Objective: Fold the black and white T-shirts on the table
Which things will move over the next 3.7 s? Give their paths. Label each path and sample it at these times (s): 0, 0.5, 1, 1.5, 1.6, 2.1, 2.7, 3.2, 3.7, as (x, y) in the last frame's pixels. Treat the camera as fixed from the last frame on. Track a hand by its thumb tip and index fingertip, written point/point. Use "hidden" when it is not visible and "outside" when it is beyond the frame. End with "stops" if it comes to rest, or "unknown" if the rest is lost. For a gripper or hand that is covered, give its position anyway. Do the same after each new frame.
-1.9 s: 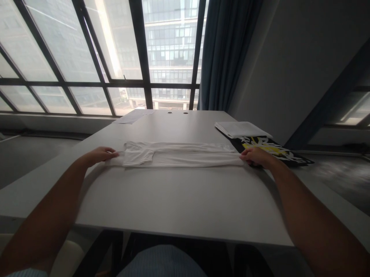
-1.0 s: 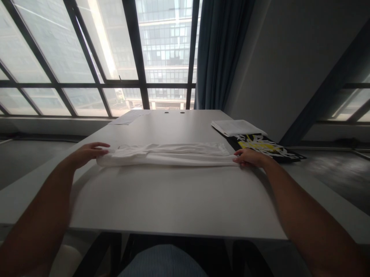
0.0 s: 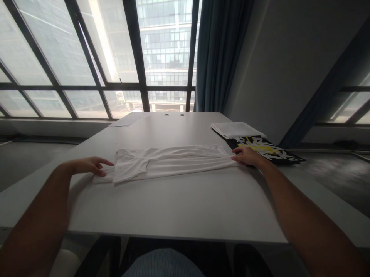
left hand: (108, 174)/(114, 167) (134, 158)/(132, 157) (144, 167)/(145, 163) (152, 159)/(151, 158) (153, 159)/(152, 160) (152, 161)/(150, 162) (159, 168)/(160, 159) (136, 154)/(133, 150) (158, 170)/(157, 160)
right hand: (231, 159)/(231, 154) (225, 155)/(227, 153) (230, 157)/(228, 155) (225, 152)/(223, 151) (227, 150)/(224, 150) (231, 152)/(227, 153) (207, 159)/(206, 153) (213, 157)/(217, 152) (216, 156)/(221, 151)

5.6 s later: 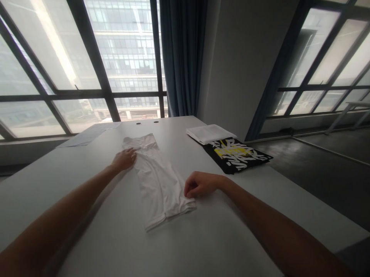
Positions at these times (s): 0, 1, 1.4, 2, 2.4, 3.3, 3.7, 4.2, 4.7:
white T-shirt: (157, 177) (154, 189) (150, 215) (149, 187) (148, 186) (148, 184) (146, 182) (144, 184) (149, 184)
right hand: (188, 199)/(185, 198) (183, 202)/(182, 198) (186, 230)/(184, 220) (168, 187)/(166, 177) (170, 190)/(165, 179) (170, 183)/(167, 171) (154, 202)/(153, 184) (151, 205)/(151, 185) (161, 189)/(159, 177)

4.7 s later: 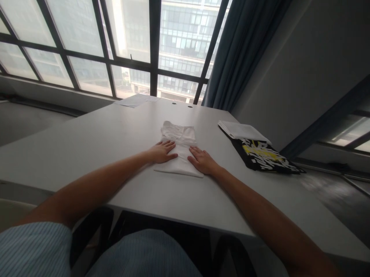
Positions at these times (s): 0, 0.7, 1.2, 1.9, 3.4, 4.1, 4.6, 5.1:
white T-shirt: (180, 150) (180, 151) (184, 140) (181, 150) (179, 152) (180, 149) (180, 148) (180, 156)
left hand: (178, 155)/(176, 145) (164, 157)/(164, 158) (168, 136)/(162, 138) (166, 146)/(167, 145) (166, 142)/(164, 137) (176, 150)/(175, 142) (178, 167)/(184, 156) (169, 148)/(171, 144)
right hand: (189, 157)/(188, 149) (199, 159)/(195, 160) (202, 143)/(202, 145) (195, 154)/(195, 146) (193, 155)/(191, 149) (185, 159)/(182, 151) (188, 160)/(189, 161) (193, 157)/(194, 151)

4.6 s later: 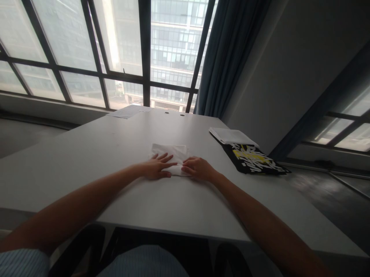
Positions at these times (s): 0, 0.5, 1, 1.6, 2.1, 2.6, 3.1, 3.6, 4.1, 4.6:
white T-shirt: (172, 158) (172, 165) (181, 168) (221, 155) (261, 152) (257, 156) (257, 156) (257, 156) (257, 156) hidden
left hand: (171, 176)/(178, 164) (162, 158)/(164, 154) (175, 176)/(178, 162) (170, 168)/(171, 161) (170, 169)/(170, 161) (170, 170)/(171, 161) (169, 154)/(164, 146) (169, 154)/(164, 147) (168, 154)/(164, 151) (115, 197)/(126, 189)
right hand: (181, 169)/(182, 169) (186, 165)/(187, 159) (188, 159)/(192, 153) (229, 142)/(223, 136) (267, 136)/(265, 133) unknown

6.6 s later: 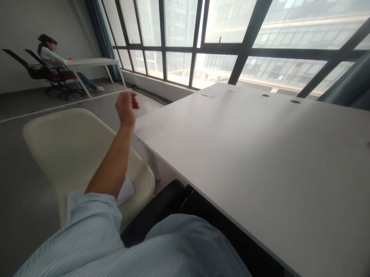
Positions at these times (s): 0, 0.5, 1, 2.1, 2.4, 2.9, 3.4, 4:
white T-shirt: hidden hidden outside (327, 210) (319, 225) outside (366, 193) (288, 189)
left hand: (126, 89)/(135, 96) (270, 153)/(261, 155) (284, 175)/(287, 166) (278, 121)/(269, 128) (287, 185)/(290, 169) (245, 92)/(248, 92) (231, 98)/(239, 97) (260, 117)/(248, 120)

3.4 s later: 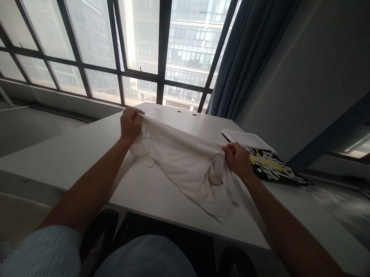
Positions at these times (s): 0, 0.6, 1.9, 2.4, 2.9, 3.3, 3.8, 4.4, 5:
white T-shirt: (188, 162) (182, 173) (90, 135) (88, 140) (82, 145) stops
black T-shirt with yellow and white print: (275, 168) (275, 168) (270, 164) (268, 157) (188, 164) (197, 149) (169, 152) (174, 152) (161, 151)
left hand: (137, 117)/(142, 116) (159, 129)/(156, 132) (113, 134)/(100, 131) (125, 124)/(119, 123) unknown
right hand: (226, 145)/(228, 149) (209, 182)/(205, 169) (258, 168)/(262, 167) (271, 141)/(270, 143) (196, 177)/(194, 168) (223, 146)/(219, 158) (215, 157)/(218, 164) (195, 172)/(195, 171) (197, 171)/(196, 171)

